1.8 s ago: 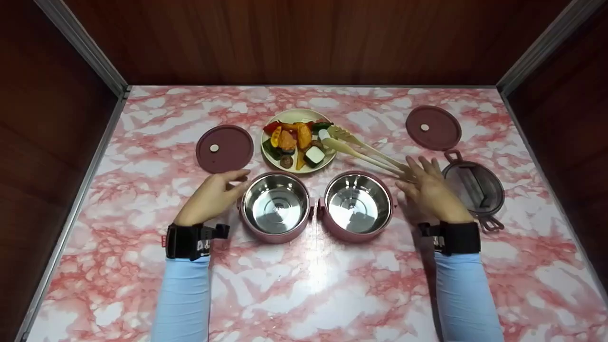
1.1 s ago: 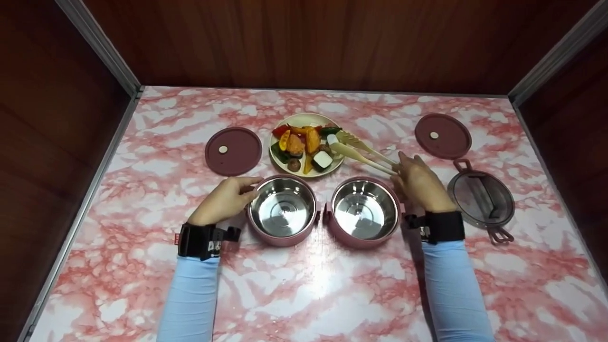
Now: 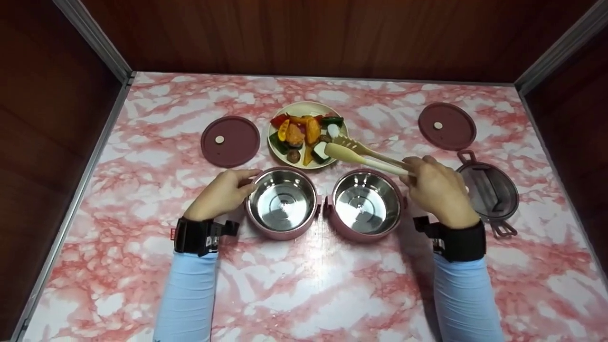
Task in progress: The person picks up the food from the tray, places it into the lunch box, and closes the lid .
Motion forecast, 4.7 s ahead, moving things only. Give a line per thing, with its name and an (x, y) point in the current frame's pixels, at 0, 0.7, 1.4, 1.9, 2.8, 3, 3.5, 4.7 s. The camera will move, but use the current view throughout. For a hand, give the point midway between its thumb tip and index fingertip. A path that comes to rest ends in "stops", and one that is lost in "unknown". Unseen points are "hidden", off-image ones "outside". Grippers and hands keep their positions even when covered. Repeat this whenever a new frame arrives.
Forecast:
cream plastic tongs: (372, 158) (367, 146) (346, 137) (339, 143) (366, 132) (372, 133) (357, 158) (324, 180)
white sushi roll with dark green wrap: (320, 152) (320, 152) hidden hidden (323, 154) (322, 146) (294, 171) (266, 203)
left hand: (266, 175) (265, 176) (266, 175) (266, 175) (265, 175) (262, 177) (258, 190) (258, 191)
right hand: (408, 168) (396, 153) (380, 135) (370, 137) (390, 127) (400, 128) (385, 155) (353, 184)

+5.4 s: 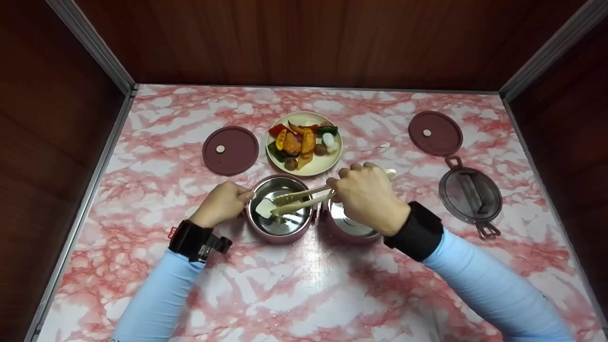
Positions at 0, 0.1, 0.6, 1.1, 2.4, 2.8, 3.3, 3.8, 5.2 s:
cream plastic tongs: (318, 195) (320, 194) (362, 141) (354, 136) (354, 136) (353, 145) (353, 141) (370, 131) (335, 188)
orange chicken wing: (308, 139) (308, 139) (308, 139) (308, 139) (308, 139) (308, 143) (307, 144) (316, 127) (294, 208)
right hand: (344, 190) (346, 190) (383, 146) (369, 140) (370, 143) (371, 154) (368, 142) (389, 133) (356, 187)

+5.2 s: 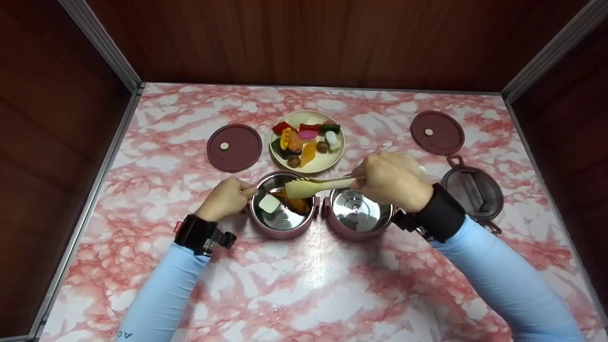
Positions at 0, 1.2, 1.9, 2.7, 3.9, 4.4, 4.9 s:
cream plastic tongs: (337, 183) (332, 190) (351, 151) (339, 146) (348, 144) (347, 149) (354, 147)
breaded fried chicken drumstick: (295, 143) (295, 143) (295, 143) (295, 143) (306, 140) stops
right hand: (358, 183) (361, 185) (370, 151) (357, 145) (373, 146) (366, 151) (376, 154)

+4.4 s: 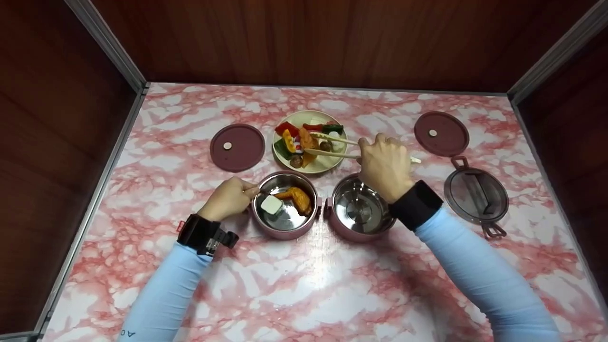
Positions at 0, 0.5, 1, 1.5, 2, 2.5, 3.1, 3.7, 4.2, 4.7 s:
cream plastic tongs: (350, 149) (357, 148) (363, 151) (363, 154) (363, 155) (352, 170) (339, 197) (340, 195) (339, 202) (333, 196)
breaded fried chicken drumstick: (307, 142) (310, 140) (318, 159) (315, 153) (313, 152) (300, 170) (288, 198) (286, 206) (288, 216) (290, 215)
right hand: (369, 152) (379, 155) (387, 156) (384, 159) (385, 160) (375, 169) (363, 205) (365, 202) (366, 205) (361, 200)

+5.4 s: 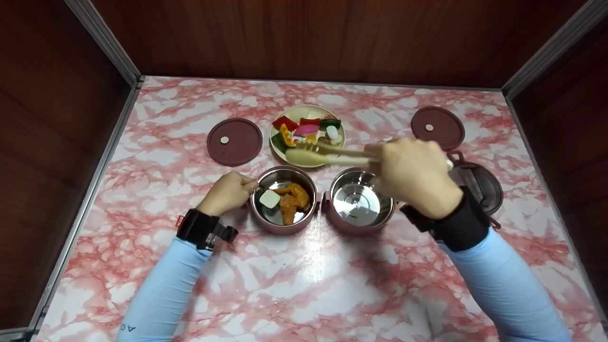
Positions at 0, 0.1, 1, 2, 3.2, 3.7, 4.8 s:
cream plastic tongs: (350, 157) (356, 143) (370, 140) (369, 142) (374, 127) (368, 136) (330, 193)
white rice sushi with pink-brown topping: (332, 132) hidden hidden hidden (325, 122) (306, 127) (275, 215)
right hand: (373, 165) (379, 149) (390, 149) (389, 152) (397, 132) (390, 138) (358, 192)

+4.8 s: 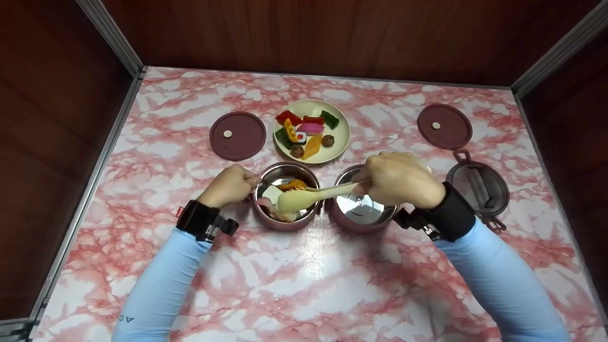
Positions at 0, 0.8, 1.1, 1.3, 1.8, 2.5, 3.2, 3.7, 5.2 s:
cream plastic tongs: (334, 191) (331, 192) (334, 190) (335, 191) (329, 196) (327, 200) (324, 204) (341, 174) (377, 139)
right hand: (364, 190) (362, 189) (354, 190) (362, 193) (360, 197) (361, 197) (351, 205) (368, 180) (395, 141)

